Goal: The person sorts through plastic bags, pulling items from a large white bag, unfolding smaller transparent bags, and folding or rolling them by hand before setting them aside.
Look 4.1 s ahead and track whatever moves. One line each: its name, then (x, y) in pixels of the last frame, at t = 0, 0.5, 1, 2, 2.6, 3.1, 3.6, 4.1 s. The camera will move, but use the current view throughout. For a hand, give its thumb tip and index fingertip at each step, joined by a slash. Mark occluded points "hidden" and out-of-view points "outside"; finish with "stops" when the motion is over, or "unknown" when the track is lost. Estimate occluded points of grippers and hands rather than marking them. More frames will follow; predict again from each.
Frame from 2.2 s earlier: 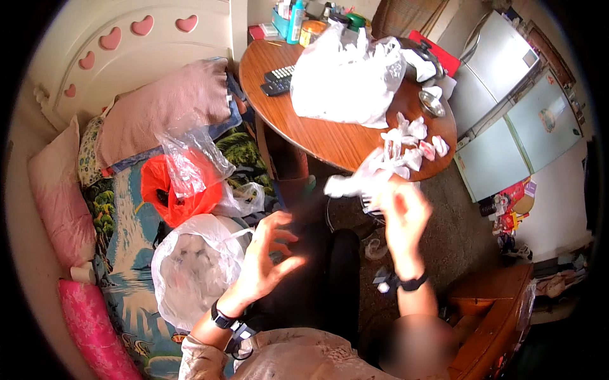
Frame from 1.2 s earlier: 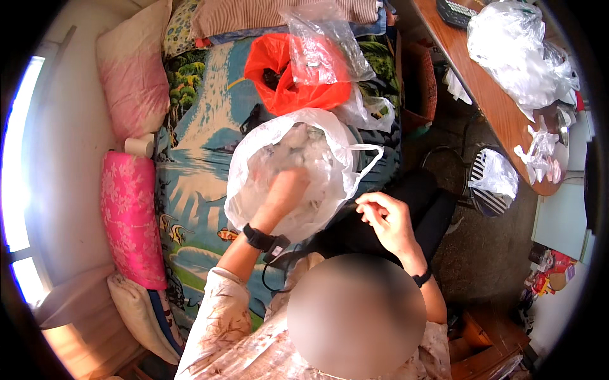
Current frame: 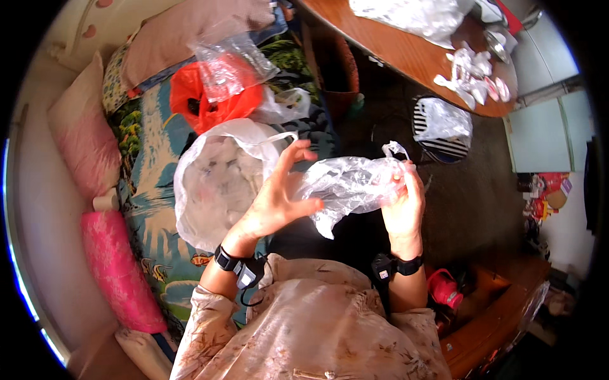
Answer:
small transparent plastic bag: (350, 186) (368, 188) (364, 172) (370, 202) (381, 203) (387, 193) (382, 188) (369, 188)
left hand: (313, 187)/(307, 145) (304, 148)/(310, 157) (318, 161)/(323, 164) (384, 159)/(410, 156) (358, 136)/(361, 132) (341, 177)/(357, 168) (335, 185)/(345, 181) (314, 183)/(322, 187)
right hand: (406, 167)/(400, 161) (443, 196)/(434, 187) (372, 207)/(380, 198) (379, 225)/(377, 222) (413, 218)/(419, 219) (416, 201)/(428, 183) (387, 233)/(397, 219) (385, 222)/(395, 213)

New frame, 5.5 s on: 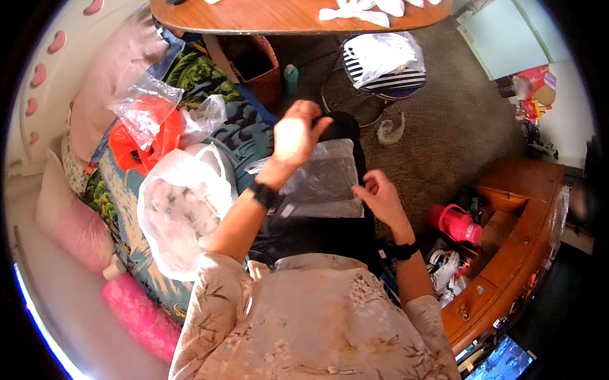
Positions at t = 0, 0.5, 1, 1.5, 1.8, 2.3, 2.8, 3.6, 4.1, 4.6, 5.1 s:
small transparent plastic bag: (324, 180) (321, 177) (323, 166) (325, 168) (327, 173) (324, 177) (315, 181) (310, 177) (291, 169) (326, 206) (312, 209)
left hand: (324, 119)/(311, 117) (296, 171)/(284, 167) (291, 180)/(282, 130) (292, 181)/(281, 134) (290, 174)/(294, 150) (281, 162)/(277, 155) (267, 165)/(273, 176) (268, 178)/(273, 181) (235, 169)/(238, 162) (314, 207)/(305, 206) (299, 205)/(290, 208)
right hand: (354, 184)/(366, 180) (351, 168)/(353, 166) (357, 177)/(361, 151) (364, 171)/(366, 147) (359, 185)/(357, 159) (362, 168)/(366, 165) (372, 171)/(365, 172) (367, 168)/(358, 172) (356, 167)/(353, 166) (338, 208)/(334, 189) (325, 205)/(331, 221)

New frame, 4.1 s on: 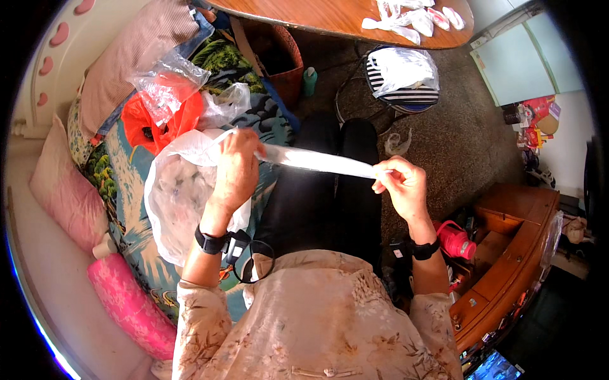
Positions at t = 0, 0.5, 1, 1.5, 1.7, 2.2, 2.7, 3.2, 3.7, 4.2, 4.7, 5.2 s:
small transparent plastic bag: (317, 161) (345, 202) (333, 202) (344, 186) (337, 196) (336, 193) (334, 198) (326, 167) (322, 158) (341, 179) (348, 153) outside
left hand: (260, 154)/(266, 147) (333, 202)/(323, 200) (322, 197)/(311, 199) (337, 197)/(339, 193) (343, 197)/(340, 195) (341, 180)/(335, 181) (341, 179)/(335, 174) (334, 183)/(333, 167) (342, 177)/(339, 169) (328, 174)/(333, 168) (319, 163)/(318, 158) (247, 171)/(244, 155)
right hand: (377, 169)/(374, 168) (356, 205)/(356, 186) (348, 199)/(350, 217) (346, 183)/(342, 182) (346, 197)/(339, 201) (352, 185)/(345, 191) (345, 194)/(341, 184) (355, 176)/(356, 170) (349, 171)/(350, 166) (356, 177)/(353, 171) (362, 161)/(360, 156) outside

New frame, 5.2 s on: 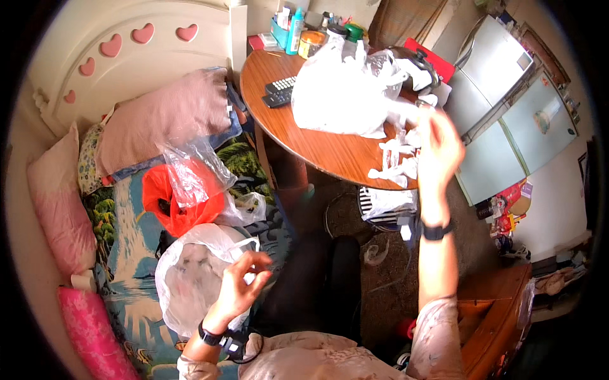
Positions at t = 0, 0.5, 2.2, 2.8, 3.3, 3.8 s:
small transparent plastic bag: hidden hidden (302, 269) (326, 276) (331, 272) (303, 279)
left hand: (267, 271)/(267, 259) (208, 279)/(206, 275) (269, 258)/(259, 273) (292, 249)/(288, 264) (259, 246)/(266, 242) (269, 250)/(273, 242)
right hand: (418, 115)/(420, 108) (311, 190)/(306, 187) (353, 256)/(348, 253) (356, 274)/(354, 258) (384, 274)/(388, 265) (328, 289)/(328, 270)

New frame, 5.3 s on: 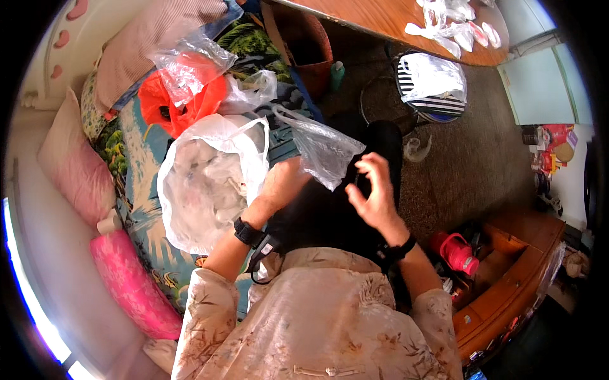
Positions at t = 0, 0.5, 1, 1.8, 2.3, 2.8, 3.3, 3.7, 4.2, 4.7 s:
small transparent plastic bag: (324, 150) (330, 163) (327, 172) (331, 179) (332, 170) (327, 179) (330, 171) (334, 161) (337, 181) (335, 180)
left hand: (309, 172)/(306, 160) (303, 186)/(296, 180) (286, 207)/(283, 204) (346, 129)/(343, 126) (305, 184)/(300, 171) (292, 194)/(283, 189) (303, 161)/(301, 165) (307, 172)/(305, 143) (305, 160)/(305, 156) (303, 161)/(302, 166)
right hand: (351, 182)/(360, 159) (367, 169)/(365, 164) (368, 174)/(368, 166) (376, 186)/(376, 180) (359, 161)/(363, 163) (365, 162)/(364, 162) (369, 164)/(379, 149) (368, 175)/(372, 157) (374, 179)/(378, 174) (383, 180)/(379, 172)

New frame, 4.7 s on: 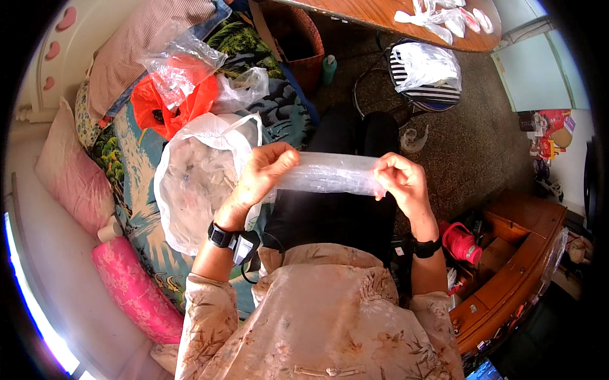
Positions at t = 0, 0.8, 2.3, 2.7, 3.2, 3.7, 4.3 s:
small transparent plastic bag: (331, 173) (332, 173) (267, 213) (347, 198) (345, 191) (350, 188) (340, 196)
left hand: (297, 156)/(296, 161) (297, 167)/(298, 169) (339, 220)/(328, 211) (337, 196)/(332, 198) (350, 189)/(350, 189) (351, 173)/(347, 176) (345, 177)/(346, 170)
right hand: (380, 171)/(375, 163) (378, 171)/(372, 165) (340, 212)/(340, 209) (368, 194)/(360, 207) (358, 192)/(349, 193) (366, 189)/(359, 192) (352, 195)/(347, 186)

